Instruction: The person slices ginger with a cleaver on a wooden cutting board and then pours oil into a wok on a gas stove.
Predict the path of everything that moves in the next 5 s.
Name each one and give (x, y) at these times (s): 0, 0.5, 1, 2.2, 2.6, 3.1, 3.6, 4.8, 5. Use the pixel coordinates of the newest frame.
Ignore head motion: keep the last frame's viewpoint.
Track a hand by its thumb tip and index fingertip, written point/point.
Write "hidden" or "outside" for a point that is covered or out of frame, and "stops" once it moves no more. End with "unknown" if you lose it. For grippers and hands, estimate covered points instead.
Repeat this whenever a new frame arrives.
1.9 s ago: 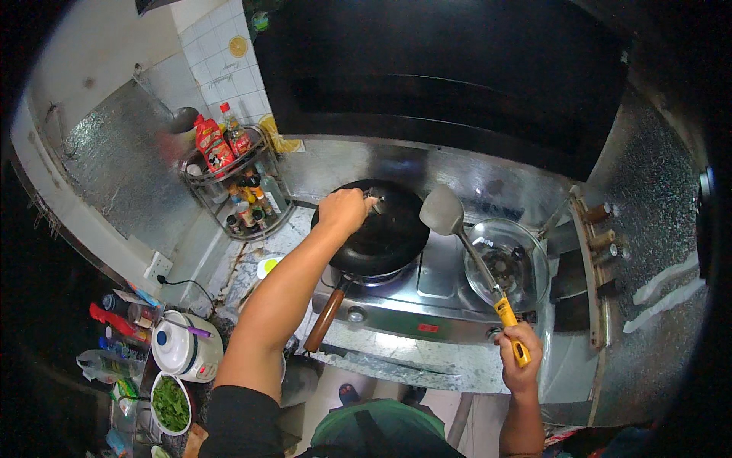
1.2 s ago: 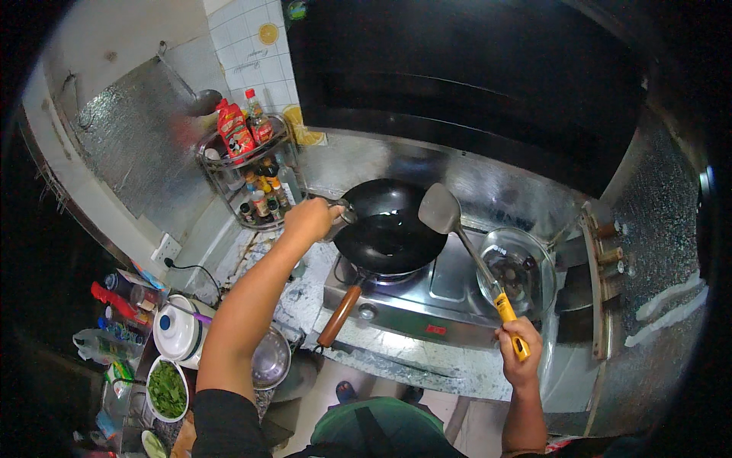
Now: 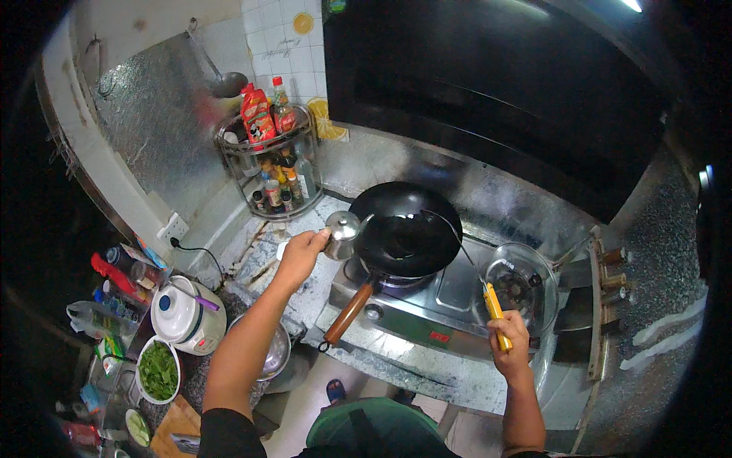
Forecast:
small steel oil pot: (341, 234) (380, 223) (372, 217) (282, 289) (273, 284) (272, 288) (272, 288) hidden hidden
metal spatula with yellow handle: (472, 266) (484, 272) (483, 271) (452, 266) (431, 268) (295, 342) (311, 335) hidden hidden
left hand: (326, 232)/(322, 250) (376, 224)/(354, 225) (368, 217)/(347, 221) (290, 295)/(296, 304) (294, 293)/(287, 296) (321, 416)/(319, 413) outside outside outside
right hand: (491, 333)/(491, 325) (497, 342)/(498, 334) (494, 344)/(496, 334) (485, 337)/(492, 329) (469, 360)/(472, 348) (366, 389)/(365, 389) (365, 346)/(358, 339) (272, 457)/(263, 455) outside

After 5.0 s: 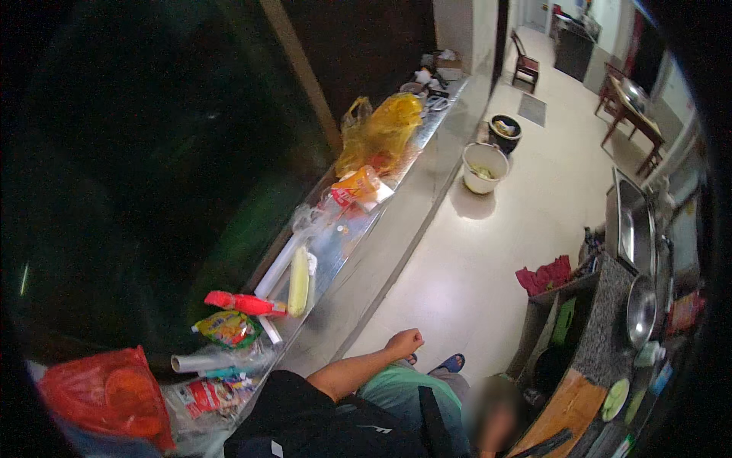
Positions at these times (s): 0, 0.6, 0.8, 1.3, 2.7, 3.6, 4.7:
clear plastic bag: (309, 220) (309, 220) (308, 225) (295, 233) (296, 211) (321, 188) hidden
garlic clove: hidden hidden hidden hidden (336, 222) (434, 192) (579, 218)
left hand: (422, 341)/(417, 341) (325, 240)/(331, 249) (320, 235)/(321, 240) (319, 253)/(314, 245) (316, 226)/(316, 226) (325, 222)/(318, 214) (575, 220)/(577, 220)
right hand: (496, 409)/(500, 403) (443, 292)/(445, 290) (374, 261)/(376, 259) (333, 242)/(332, 247) (338, 223)/(339, 221) (439, 195)/(436, 196) (584, 221)/(583, 224)

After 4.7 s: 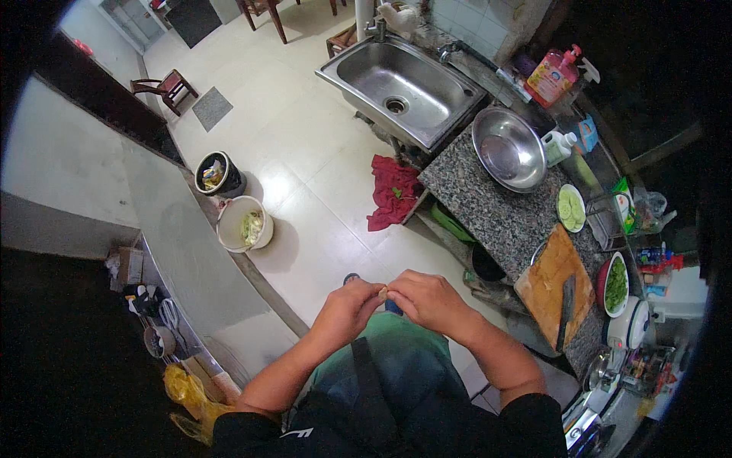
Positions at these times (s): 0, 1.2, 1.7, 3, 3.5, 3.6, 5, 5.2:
cleaver with black handle: hidden hidden hidden (569, 307) (569, 307) (569, 307) (576, 338) (574, 338)
garlic clove: (383, 293) (367, 149) (393, 96) (453, 176) (508, 286) (514, 291) hidden hidden
left hand: (381, 299)/(382, 289) (369, 152)/(363, 158) (389, 97)/(392, 100) (445, 185)/(452, 173) (501, 293)/(505, 284) (508, 298)/(511, 288) (545, 325)/(550, 323) (546, 324)/(552, 322)
right hand: (393, 298)/(394, 293) (374, 149)/(375, 150) (412, 99)/(408, 102) (454, 183)/(454, 182) (523, 334)/(532, 335) (533, 338)/(543, 338) (563, 375)/(559, 365) (561, 374)/(556, 365)

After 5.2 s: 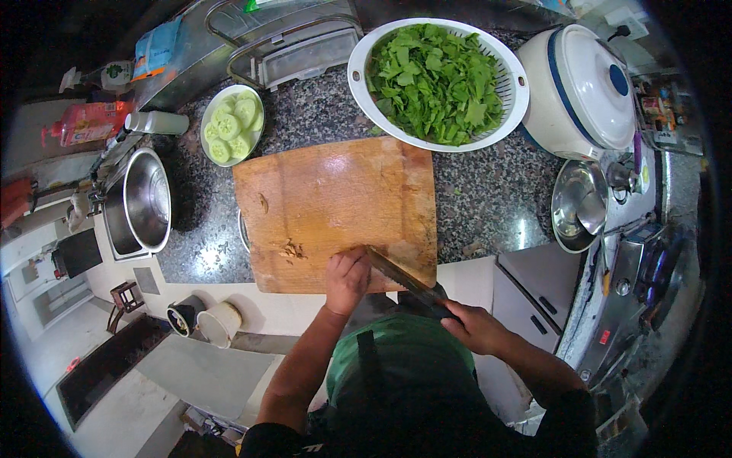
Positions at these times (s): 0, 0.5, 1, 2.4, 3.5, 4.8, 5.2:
cleaver with black handle: (403, 278) (420, 286) (396, 313) (395, 284) (394, 283) (391, 279) (387, 279)
left hand: (366, 265)/(369, 258) (361, 259)/(356, 248) (347, 279)/(347, 276) (358, 269)/(362, 257) (362, 264)/(367, 251) stops
right hand: (445, 324)/(440, 302) (454, 335)/(455, 306) (453, 345)/(444, 323) (440, 326)/(438, 304) (434, 326)/(432, 303) (424, 323)/(425, 302) (421, 320)/(423, 298)

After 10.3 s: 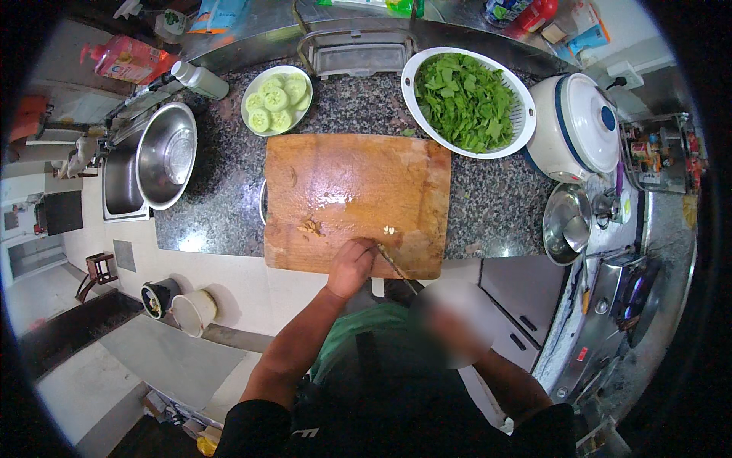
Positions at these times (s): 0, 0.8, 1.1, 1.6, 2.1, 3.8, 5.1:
cleaver with black handle: (400, 273) (409, 274) (412, 272) (426, 268) (416, 269) (573, 340) (652, 346)
garlic clove: (383, 239) (390, 234) (395, 238) (387, 233) (388, 233) (593, 318) (644, 319)
left hand: (370, 259)/(375, 251) (387, 245)/(382, 226) (393, 253)/(389, 239) (377, 243)/(374, 227) (375, 242)/(380, 224) (399, 265)/(399, 259) (421, 288)/(421, 282)
right hand: (429, 317)/(427, 301) (438, 319)/(442, 293) (443, 319)/(445, 296) (459, 316)/(459, 301) (436, 302)/(419, 314) (550, 380)/(539, 368) (640, 360)/(630, 361)

